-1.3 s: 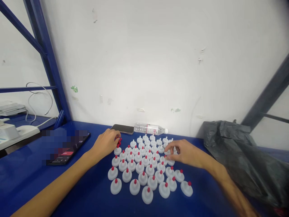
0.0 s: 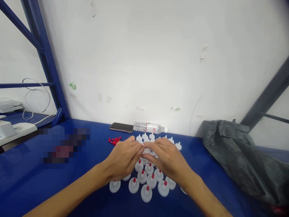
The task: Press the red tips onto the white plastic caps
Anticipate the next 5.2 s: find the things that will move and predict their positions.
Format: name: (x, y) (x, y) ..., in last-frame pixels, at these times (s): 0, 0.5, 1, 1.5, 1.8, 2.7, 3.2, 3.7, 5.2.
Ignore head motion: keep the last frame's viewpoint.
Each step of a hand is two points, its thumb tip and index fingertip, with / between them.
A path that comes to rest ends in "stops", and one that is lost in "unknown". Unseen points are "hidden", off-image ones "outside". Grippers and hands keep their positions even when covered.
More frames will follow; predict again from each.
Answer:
white plastic cap: (147, 151) (167, 139) (165, 151) hidden hidden hidden hidden hidden hidden
white plastic cap: (160, 166) (160, 166) (160, 166) (162, 155) (157, 154) (147, 154) (168, 138) (165, 151) hidden
white plastic cap: hidden hidden hidden hidden hidden hidden hidden (157, 155) (149, 151)
small red tip: (135, 149) (126, 143) (119, 139) hidden hidden hidden hidden hidden hidden
left hand: (141, 151)/(136, 160) (126, 130)/(120, 143) (118, 133)/(119, 136) (115, 136)/(118, 138) (115, 137)/(117, 140) (143, 153)/(139, 159) (124, 129)/(120, 138) (117, 137)/(118, 139) (141, 152)/(139, 148)
right hand: (144, 156)/(144, 149) (169, 137)/(164, 132) (164, 148)/(166, 150) (161, 150)/(160, 150) (158, 152)/(158, 152) (144, 159)/(139, 154) (167, 137)/(166, 136) (156, 151)/(156, 153) (148, 157)/(144, 147)

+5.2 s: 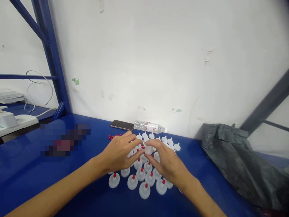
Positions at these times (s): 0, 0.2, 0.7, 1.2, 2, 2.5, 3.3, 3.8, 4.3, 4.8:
white plastic cap: (149, 149) (147, 152) (141, 146) (160, 140) hidden hidden hidden hidden hidden hidden
white plastic cap: hidden hidden hidden hidden hidden (154, 149) (146, 152) (176, 137) (182, 151) (179, 155)
small red tip: (143, 148) (137, 143) (126, 134) (117, 127) (118, 134) hidden hidden hidden hidden hidden
small red tip: hidden hidden hidden hidden hidden hidden (141, 148) (128, 142) (119, 137) hidden
left hand: (141, 150)/(140, 146) (142, 152)/(139, 155) (140, 141)/(131, 152) (117, 126)/(116, 130) (115, 134)/(119, 132) (129, 142)/(127, 144) (142, 151)/(142, 151) (123, 128)/(120, 133) (116, 135)/(119, 137) (135, 141)/(137, 141)
right hand: (148, 155)/(145, 145) (146, 158)/(142, 147) (150, 151)/(139, 147) (164, 140)/(158, 138) (153, 154)/(145, 153) (154, 149)/(150, 154) (141, 157)/(141, 145) (173, 134)/(174, 135) (183, 146)/(184, 150) (171, 138)/(173, 144)

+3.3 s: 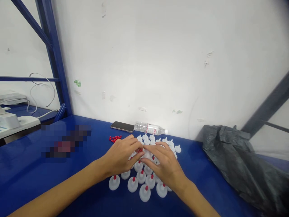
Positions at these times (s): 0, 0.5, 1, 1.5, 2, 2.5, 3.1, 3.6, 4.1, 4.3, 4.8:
white plastic cap: (146, 154) (177, 139) (183, 153) (180, 157) stops
white plastic cap: hidden hidden hidden hidden (165, 145) (149, 151) (150, 146) (181, 140) (183, 152) stops
small red tip: (141, 149) (128, 143) (119, 139) hidden hidden hidden hidden hidden hidden hidden hidden
small red tip: hidden hidden hidden hidden hidden (143, 148) (131, 140) (124, 136) hidden hidden hidden
left hand: (142, 152)/(142, 153) (123, 129)/(121, 134) (116, 136)/(119, 138) (135, 143)/(137, 143) (135, 144)/(136, 146) (144, 150)/(144, 149) (139, 140)/(132, 153) (124, 135)/(124, 138) (123, 137)/(125, 140) (128, 138)/(129, 141) (133, 137)/(133, 143)
right hand: (141, 158)/(141, 147) (174, 136)/(174, 137) (183, 148)/(184, 152) (172, 140)/(174, 145) (163, 142)/(163, 147) (145, 158)/(142, 145) (155, 149)/(150, 142) (181, 137)/(183, 138) (182, 144)/(188, 152) (177, 135)/(177, 140) (145, 154)/(139, 149)

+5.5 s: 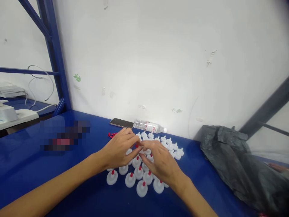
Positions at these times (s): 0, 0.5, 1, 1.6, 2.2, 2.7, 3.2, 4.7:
white plastic cap: (142, 148) (175, 135) (177, 144) (176, 144) hidden hidden hidden hidden
white plastic cap: hidden hidden (117, 145) (118, 143) (142, 143) (151, 142) (181, 132) (177, 135)
left hand: (139, 147)/(137, 148) (124, 125)/(119, 134) (119, 133)/(122, 134) (122, 137)/(113, 143) (137, 140)/(137, 142) (137, 139)/(129, 150) (121, 142)/(122, 143) (127, 143)/(128, 146)
right hand: (144, 155)/(140, 150) (173, 134)/(170, 131) (178, 136)/(176, 142) (178, 135)/(175, 141) (150, 149)/(149, 131) (155, 143)/(149, 136) (178, 134)/(177, 129) (174, 136)/(173, 132)

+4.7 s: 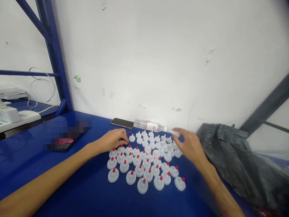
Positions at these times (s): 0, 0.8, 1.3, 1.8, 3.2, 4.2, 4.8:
white plastic cap: (176, 133) (178, 133) (184, 135) (183, 145) (181, 146) hidden hidden
white plastic cap: hidden hidden hidden hidden (146, 150) (186, 138) (184, 143)
left hand: (128, 142)/(128, 145) (125, 135)/(131, 132) (124, 131)/(126, 134) (126, 132)/(118, 138) (140, 151)/(136, 153) (118, 137)/(120, 139) (124, 136)/(114, 140)
right hand: (174, 134)/(173, 130) (175, 133)/(174, 132) (179, 134)/(180, 135) (183, 143)/(183, 144) (142, 155)/(138, 144) (186, 137)/(186, 137) (185, 135)/(185, 140)

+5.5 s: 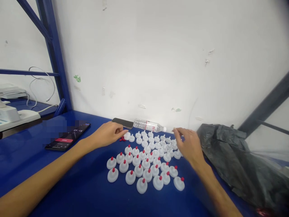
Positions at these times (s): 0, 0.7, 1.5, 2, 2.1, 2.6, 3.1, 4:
white plastic cap: (127, 136) (145, 148) (187, 145) (186, 149) (186, 149) (186, 149) (186, 149) hidden
white plastic cap: hidden hidden (128, 149) (128, 149) (128, 149) (143, 144) (145, 147) (184, 159)
left hand: (127, 131)/(117, 137) (140, 148)/(137, 150) (120, 142)/(118, 143) (130, 141)/(125, 144) (132, 146)/(126, 147) (138, 140)/(139, 140) (136, 146)/(134, 151) (129, 139)/(131, 142)
right hand: (175, 131)/(173, 132) (141, 153)/(138, 141) (187, 143)/(187, 144) (186, 134)/(187, 141) (185, 133)/(185, 140) (149, 147)/(149, 132) (145, 148)/(141, 145) (182, 155)/(184, 159)

